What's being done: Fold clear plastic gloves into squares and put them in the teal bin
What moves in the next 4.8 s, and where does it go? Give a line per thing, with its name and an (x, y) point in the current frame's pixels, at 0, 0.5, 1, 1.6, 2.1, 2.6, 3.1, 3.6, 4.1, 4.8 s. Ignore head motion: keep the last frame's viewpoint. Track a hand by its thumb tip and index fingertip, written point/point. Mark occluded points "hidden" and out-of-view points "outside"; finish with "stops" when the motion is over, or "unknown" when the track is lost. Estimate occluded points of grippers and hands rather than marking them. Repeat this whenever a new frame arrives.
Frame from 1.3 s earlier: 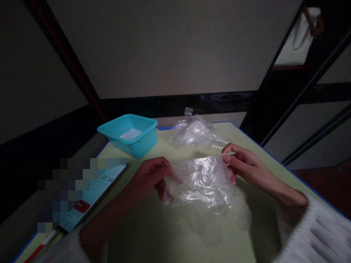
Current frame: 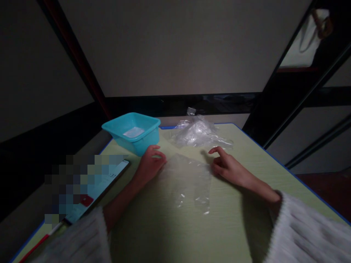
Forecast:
left hand: (166, 157)/(160, 150) (162, 157)/(159, 151) (162, 158)/(163, 155) (162, 159)/(163, 156) (161, 157)/(163, 156) (193, 192)/(196, 171) (183, 196)/(185, 172) (172, 185)/(172, 162) (176, 175)/(182, 176) (178, 178)/(183, 180)
right hand: (213, 168)/(209, 157) (229, 184)/(224, 180) (220, 194)/(200, 164) (216, 198)/(200, 160) (202, 205)/(195, 161) (193, 200)/(190, 165) (193, 200)/(190, 165) (196, 196)/(190, 164) (211, 201)/(211, 207) (209, 201)/(217, 211)

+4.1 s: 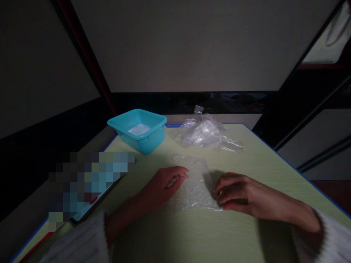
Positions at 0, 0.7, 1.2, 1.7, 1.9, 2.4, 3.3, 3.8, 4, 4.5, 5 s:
clear plastic glove: (192, 183) (193, 183) (192, 182) (191, 183) (190, 182) (190, 183) (189, 185) (189, 185) (189, 185) (189, 176) (189, 167)
left hand: (183, 177)/(189, 178) (184, 181)/(190, 182) (185, 182)/(191, 182) (184, 179)/(188, 182) (184, 179)/(188, 181) (184, 179)/(188, 180) (180, 173)/(183, 178) (179, 172)/(182, 175) (174, 168)/(176, 171) (168, 166)/(170, 170) (166, 165)/(168, 167)
right hand: (220, 207)/(220, 213) (218, 208)/(226, 219) (220, 204)/(226, 217) (223, 203)/(218, 208) (222, 204)/(215, 208) (220, 205)/(207, 198) (221, 207)/(209, 201) (217, 202)/(203, 191) (218, 199)/(203, 191) (216, 187)/(210, 190) (201, 157)/(210, 168)

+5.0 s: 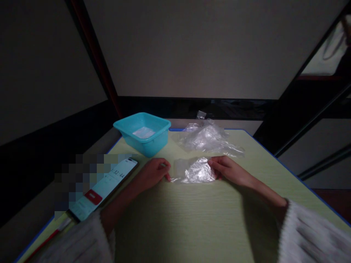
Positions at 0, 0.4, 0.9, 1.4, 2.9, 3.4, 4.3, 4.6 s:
left hand: (170, 168)/(171, 170) (173, 176)/(171, 165) (173, 176)/(172, 164) (172, 176)/(172, 164) (182, 184)/(191, 179) (179, 180)/(188, 169) (197, 207)/(203, 184) (197, 207)/(202, 182)
right hand: (204, 161)/(213, 173) (207, 163)/(209, 168) (209, 164)/(206, 161) (207, 175)/(201, 162) (211, 194)/(200, 172) (210, 190)/(200, 167) (215, 179)/(206, 172) (216, 179)/(209, 178)

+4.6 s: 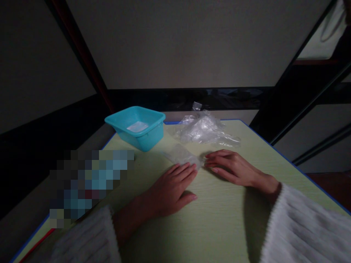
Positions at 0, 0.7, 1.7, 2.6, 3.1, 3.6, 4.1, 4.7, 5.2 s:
right hand: (212, 169)/(206, 168) (212, 169)/(205, 167) (209, 169)/(204, 168) (212, 166)/(204, 166) (209, 167)/(203, 168) (205, 173)/(203, 175) (205, 177)/(200, 178) (200, 173)/(198, 175) (200, 177)/(199, 180)

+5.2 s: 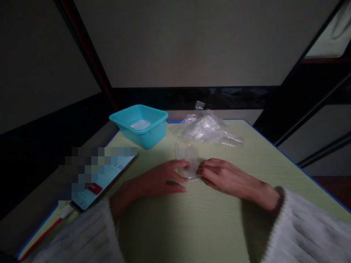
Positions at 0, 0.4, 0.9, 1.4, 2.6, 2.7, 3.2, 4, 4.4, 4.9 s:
clear plastic glove: (188, 162) (192, 170) stops
left hand: (184, 192)/(189, 184) (193, 196)/(198, 184) (198, 220)/(209, 188) (198, 219)/(207, 186) unknown
right hand: (201, 175)/(200, 178) (204, 189)/(203, 193) (209, 172)/(206, 175) (208, 173)/(205, 174) (204, 191)/(212, 197) (204, 191)/(211, 197) (207, 197)/(204, 199) (207, 197)/(208, 202) (206, 197)/(207, 200) (204, 192)/(212, 196)

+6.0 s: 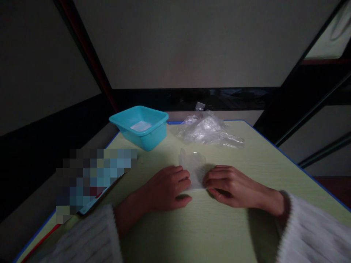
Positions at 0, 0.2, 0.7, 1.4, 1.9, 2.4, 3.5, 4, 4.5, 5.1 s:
clear plastic glove: (193, 171) (193, 170) (192, 169) (193, 168) (193, 165) (193, 163) (192, 163) (190, 163) stops
left hand: (189, 196)/(187, 190) (187, 187)/(187, 189) (188, 184)/(188, 188) (182, 178)/(187, 179) (182, 172)/(182, 181) (182, 168)/(182, 160) (180, 166)/(178, 150) (180, 165)/(177, 148) (185, 170)/(191, 158) (190, 175)/(188, 159)
right hand: (208, 189)/(208, 196) (209, 188)/(207, 194) (203, 191)/(194, 180) (203, 184)/(194, 181) (203, 170)/(206, 182) (199, 159)/(205, 168) (199, 159)/(193, 155) (184, 185)/(185, 162) (184, 186)/(185, 161) (185, 188)/(187, 160)

